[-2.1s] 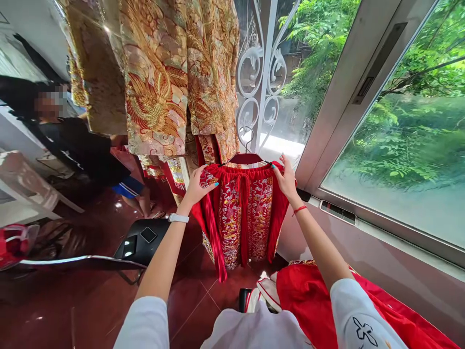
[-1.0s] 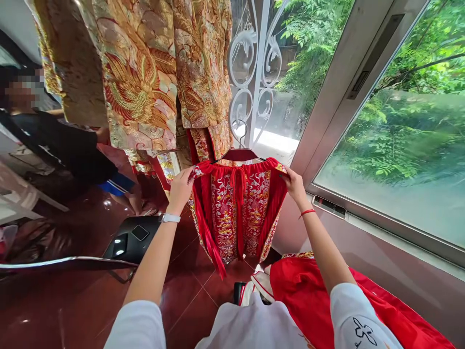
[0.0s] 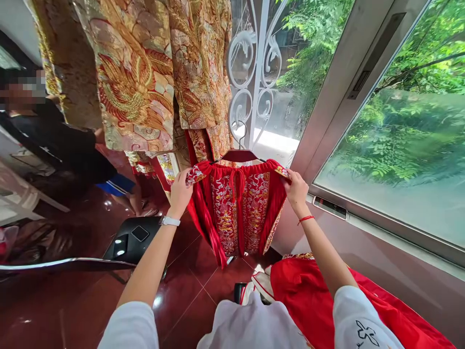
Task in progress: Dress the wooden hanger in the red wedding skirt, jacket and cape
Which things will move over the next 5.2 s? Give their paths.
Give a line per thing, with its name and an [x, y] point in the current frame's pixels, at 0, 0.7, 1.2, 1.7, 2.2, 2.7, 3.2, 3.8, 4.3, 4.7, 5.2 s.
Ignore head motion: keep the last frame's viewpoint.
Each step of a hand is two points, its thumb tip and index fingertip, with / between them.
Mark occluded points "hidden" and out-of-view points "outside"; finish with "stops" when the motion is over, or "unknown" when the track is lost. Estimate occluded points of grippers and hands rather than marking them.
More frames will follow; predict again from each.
left hand: [192, 183]/[192, 169] [198, 197]/[194, 178] [202, 200]/[201, 198] [219, 205]/[218, 202] [191, 186]/[188, 182] [208, 161]/[205, 166] [196, 180]/[192, 168] [186, 176]/[190, 173] [215, 197]/[211, 193] [200, 198]/[199, 193] [193, 195]/[184, 177]
right hand: [284, 179]/[284, 169] [281, 190]/[285, 179] [275, 194]/[277, 197] [266, 209]/[267, 214] [290, 177]/[292, 177] [272, 159]/[277, 169] [279, 171]/[275, 167] [282, 174]/[277, 170] [261, 195]/[264, 195] [277, 188]/[279, 190] [287, 188]/[288, 175]

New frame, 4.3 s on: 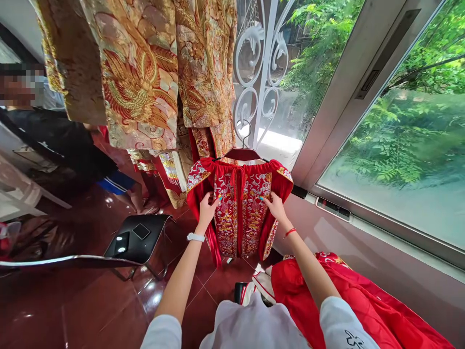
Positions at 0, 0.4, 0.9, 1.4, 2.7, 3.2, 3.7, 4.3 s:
red and gold embroidered jacket: [338, 299] [338, 299] [338, 299] [352, 327] [232, 309] [137, 303] [106, 272] [143, 216]
left hand: [217, 197]/[213, 192] [202, 197]/[202, 193] [196, 195]/[186, 176] [211, 301]/[214, 297] unknown
right hand: [264, 196]/[266, 195] [281, 189]/[283, 190] [290, 189]/[292, 176] [373, 303]/[375, 306] [245, 316]/[235, 306] [242, 255]/[235, 255] [276, 177]/[280, 158] [283, 176]/[277, 176]

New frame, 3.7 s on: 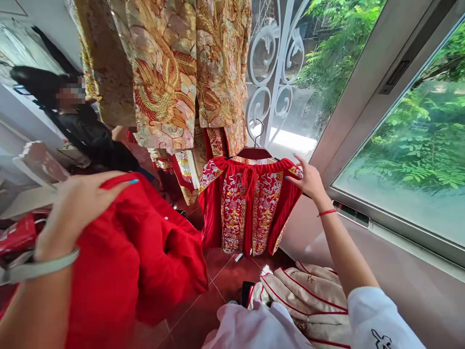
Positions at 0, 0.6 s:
red embroidered pleated skirt: [247, 204] [255, 208]
red and gold embroidered jacket: [131, 257] [162, 209]
left hand: [132, 172]/[128, 175] [166, 153]/[153, 157]
right hand: [288, 177]/[293, 158] [296, 177]/[289, 176]

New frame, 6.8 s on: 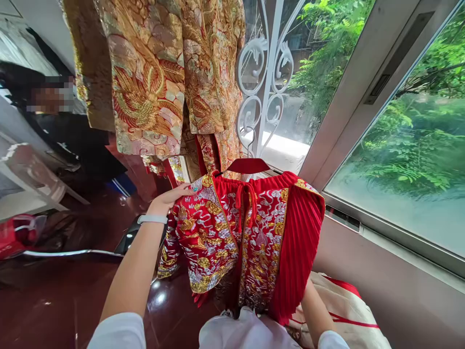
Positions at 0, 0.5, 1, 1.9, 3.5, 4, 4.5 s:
red and gold embroidered jacket: [202, 238] [216, 218] [225, 212] [286, 200] [235, 207] [233, 200] [235, 201]
left hand: [199, 194]/[197, 187] [208, 192]/[209, 183] [211, 188]/[212, 179] [293, 194]/[299, 185] [234, 221]/[230, 205] unknown

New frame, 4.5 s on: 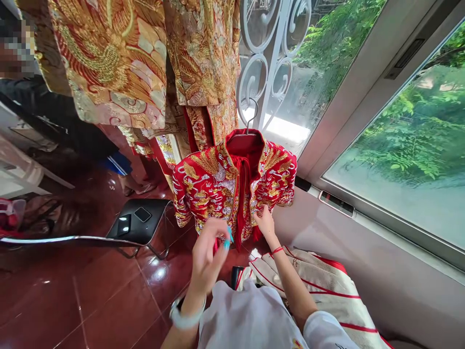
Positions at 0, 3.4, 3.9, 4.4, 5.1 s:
red and gold embroidered jacket: [232, 186] [239, 198] stops
left hand: [228, 243]/[227, 238] [240, 265]/[240, 254] [240, 270]/[240, 261] [238, 268]/[237, 257] [235, 270]/[235, 258]
right hand: [254, 213]/[259, 207] [242, 272]/[242, 260] [241, 274]/[242, 260] [240, 274]/[242, 260] [236, 273]/[240, 263]

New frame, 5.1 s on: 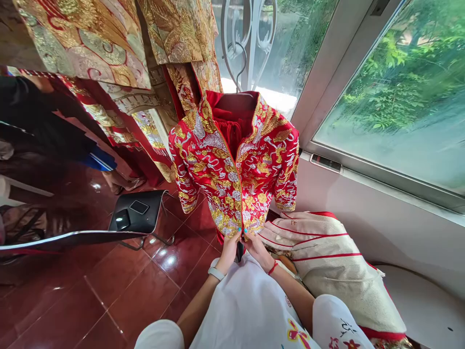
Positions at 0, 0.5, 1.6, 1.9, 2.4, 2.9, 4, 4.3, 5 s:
red and gold embroidered jacket: [235, 170] [235, 170] [234, 170] [234, 168] [234, 170] [234, 169] [232, 165] [231, 165] [229, 161]
left hand: [242, 230]/[240, 222] [239, 234]/[236, 225] [235, 234]/[233, 231] [236, 234]/[235, 231] [235, 236]/[234, 233] [234, 233]/[234, 231] [238, 217]/[239, 222] [235, 201]/[236, 202] [239, 190]/[242, 193]

